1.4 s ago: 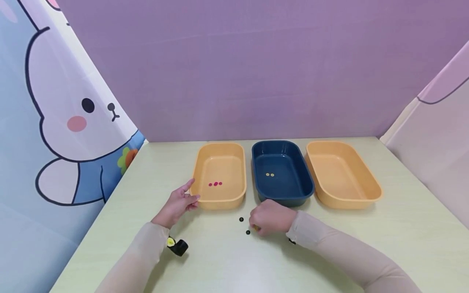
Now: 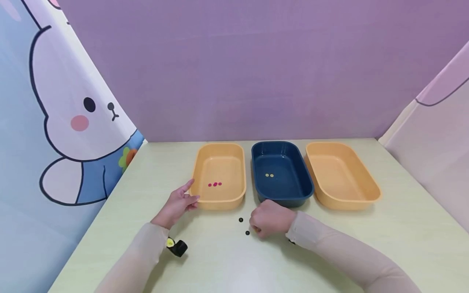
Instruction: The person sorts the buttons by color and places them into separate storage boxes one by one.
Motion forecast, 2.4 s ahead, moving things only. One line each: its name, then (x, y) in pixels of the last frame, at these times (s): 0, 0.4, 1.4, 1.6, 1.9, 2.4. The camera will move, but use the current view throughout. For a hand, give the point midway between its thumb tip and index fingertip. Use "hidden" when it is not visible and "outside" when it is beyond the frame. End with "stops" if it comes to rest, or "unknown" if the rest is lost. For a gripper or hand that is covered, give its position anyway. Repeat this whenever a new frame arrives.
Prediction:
small yellow button: (256, 230) (257, 228) (263, 198) (265, 194) (266, 187) (270, 176)
right hand: (260, 230) (261, 224) (266, 198) (268, 194) (268, 188) (270, 178)

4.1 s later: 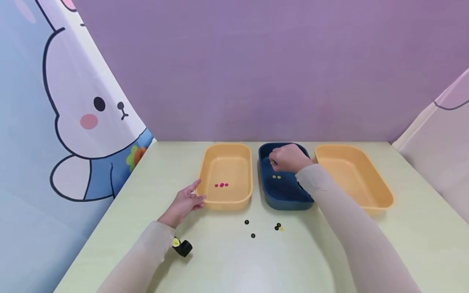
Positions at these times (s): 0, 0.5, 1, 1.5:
small yellow button: (273, 162) (275, 163) (273, 169) (272, 174)

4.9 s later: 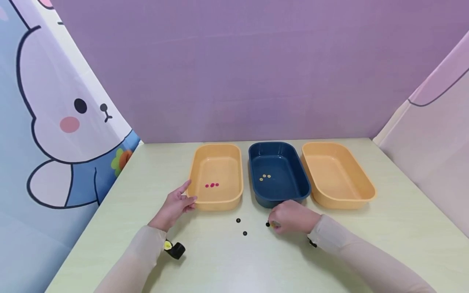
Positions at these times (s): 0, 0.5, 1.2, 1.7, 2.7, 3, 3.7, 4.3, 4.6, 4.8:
small yellow button: (273, 225) (273, 225) (274, 225) (275, 211) (280, 178) (281, 174) (280, 166) (279, 162) (274, 160) (271, 160)
right hand: (276, 227) (277, 227) (277, 224) (281, 212) (284, 179) (285, 175) (283, 169) (281, 164) (276, 162) (274, 161)

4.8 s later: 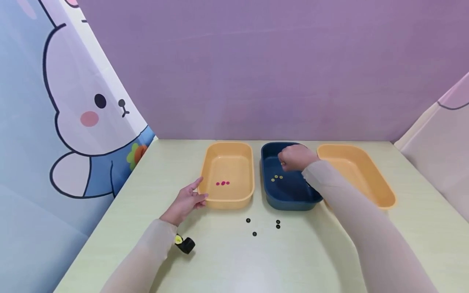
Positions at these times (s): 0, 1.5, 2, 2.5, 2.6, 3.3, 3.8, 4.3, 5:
small yellow button: (282, 164) (268, 175) stops
right hand: (285, 165) (274, 172) (266, 170) (259, 183) (257, 187) (248, 220) (247, 231) (249, 235) (253, 237)

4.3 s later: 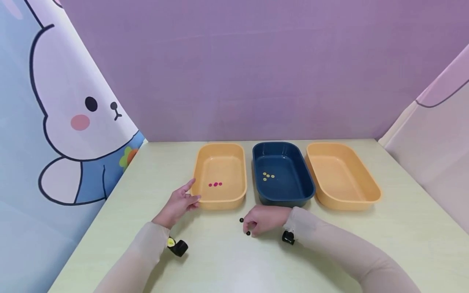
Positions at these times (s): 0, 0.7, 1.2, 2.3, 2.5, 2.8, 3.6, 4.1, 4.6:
small black button: (248, 233) (252, 236) (253, 234) (256, 229) (259, 222) (269, 218) (317, 181) (334, 170) (339, 163)
right hand: (248, 236) (251, 239) (255, 234) (259, 231) (263, 225) (276, 217) (321, 183) (336, 173) (340, 168)

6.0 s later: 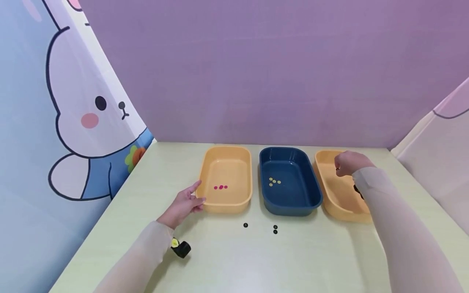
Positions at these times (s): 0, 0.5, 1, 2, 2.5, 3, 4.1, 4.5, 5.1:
small black button: (337, 169) (337, 185) stops
small black button: (276, 232) (276, 232) (276, 232) (276, 232) (275, 234) (275, 236) (276, 240) stops

